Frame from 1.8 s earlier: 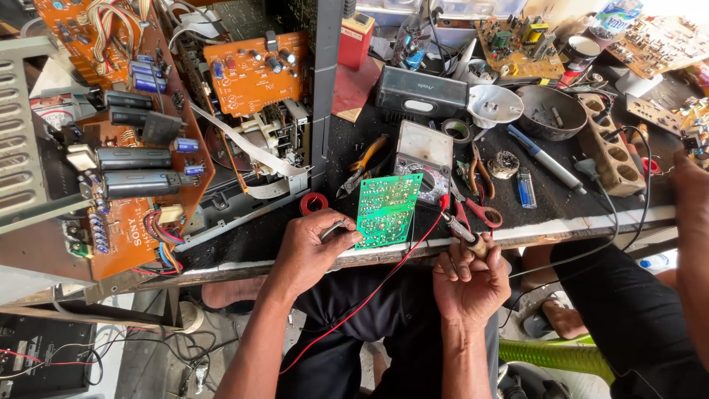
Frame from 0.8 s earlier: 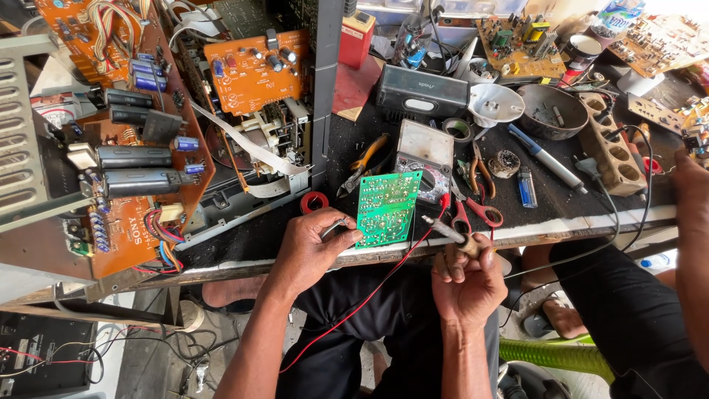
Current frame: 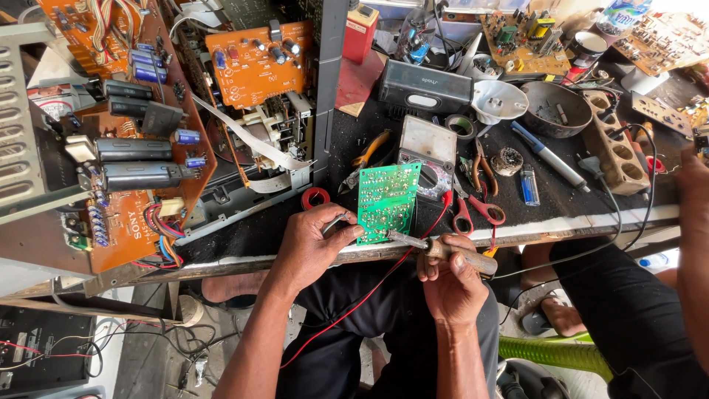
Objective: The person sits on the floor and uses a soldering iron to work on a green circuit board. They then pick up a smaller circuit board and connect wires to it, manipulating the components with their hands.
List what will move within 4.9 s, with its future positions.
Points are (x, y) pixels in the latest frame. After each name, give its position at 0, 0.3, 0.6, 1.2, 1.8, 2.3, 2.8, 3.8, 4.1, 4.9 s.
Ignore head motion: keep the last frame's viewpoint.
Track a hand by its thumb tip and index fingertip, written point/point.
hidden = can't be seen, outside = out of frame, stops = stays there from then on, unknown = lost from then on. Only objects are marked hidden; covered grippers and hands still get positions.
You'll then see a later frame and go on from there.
wooden-handled soldering iron: (441, 249) (441, 250) (441, 249) (440, 250) (438, 250) (436, 249) (436, 250) (599, 153) (604, 109) (562, 115)
large green circuit board: (387, 203) (387, 203) (387, 203) (387, 202) (387, 202) (386, 201) (386, 200) (374, 191) stops
right hand: (456, 260)/(448, 239) (455, 259)/(446, 239) (454, 259)/(447, 239) (452, 260)/(446, 238) (450, 259)/(443, 239) (449, 259)/(441, 239) (449, 259)/(441, 238) (625, 171)/(633, 147) (630, 110)/(606, 101) (581, 110)/(552, 109)

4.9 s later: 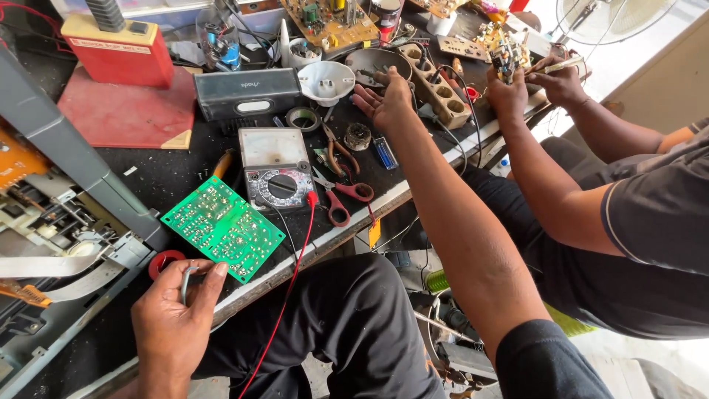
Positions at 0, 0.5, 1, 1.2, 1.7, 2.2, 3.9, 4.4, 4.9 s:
grey cable: (185, 283) (186, 282) (188, 285) (189, 286) (187, 286) (188, 285) (204, 372) (208, 354) hidden
left hand: (221, 269)/(215, 271) (222, 268)/(215, 271) (224, 271)/(215, 275) (225, 273)/(217, 278) (225, 273)/(216, 277) (213, 268)/(209, 267) outside outside/(208, 392) (247, 336)/(250, 322)
right hand: (395, 70)/(374, 75) (367, 97)/(368, 85) (436, 77)/(435, 54) (437, 80)/(421, 78) (445, 72)/(422, 73) (456, 64)/(458, 44) (324, 339)/(291, 333) (385, 255)/(379, 251) (377, 263)/(374, 261)

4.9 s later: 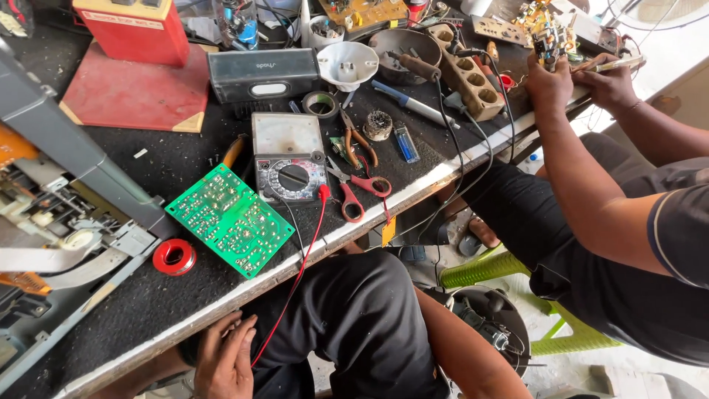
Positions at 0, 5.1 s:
right hand: (390, 262)/(387, 259) (341, 149)/(347, 147)

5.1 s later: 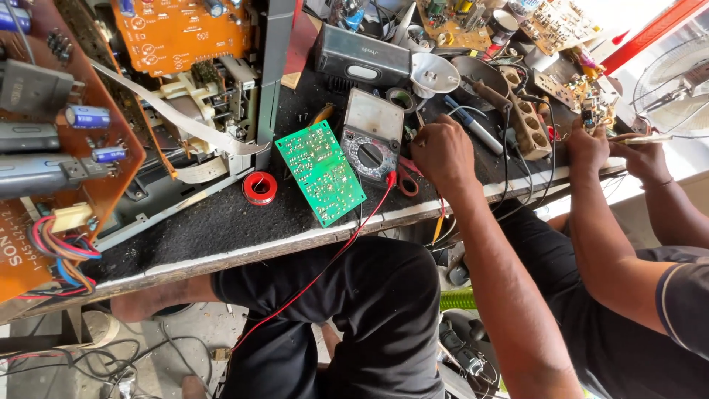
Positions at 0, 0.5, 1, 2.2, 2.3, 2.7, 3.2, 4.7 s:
small green circuit board: hidden (459, 129) (427, 244) (358, 325) (359, 318) (362, 306) (359, 317) (352, 312)
right hand: (413, 144)/(417, 144) (473, 129)/(468, 132) (446, 246)/(438, 251) (369, 343)/(367, 324) (368, 336)/(369, 317) (364, 329)/(382, 313) (364, 346)/(380, 349) (375, 331)/(388, 331)

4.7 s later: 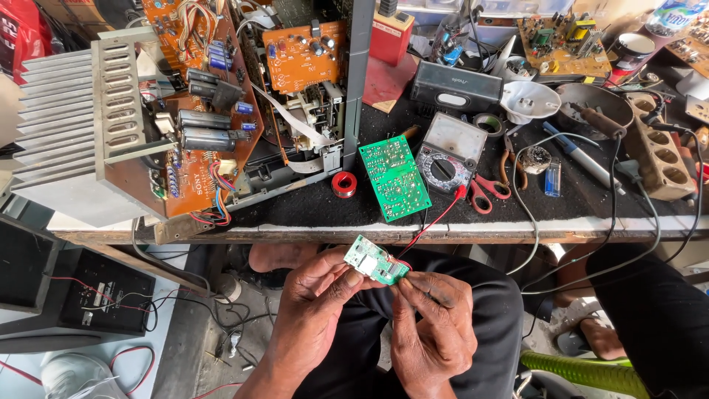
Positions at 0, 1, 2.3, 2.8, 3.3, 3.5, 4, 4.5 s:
left hand: (358, 275)/(370, 261) (349, 283)/(363, 265) (358, 291)/(366, 271) (363, 296)/(363, 278) (372, 298)/(365, 277) (368, 296)/(364, 277) (365, 296)/(361, 279) (361, 296)/(361, 279)
right hand: (394, 285)/(403, 286) (404, 282)/(407, 274) (392, 291)/(398, 267) (395, 289)/(392, 268) stops

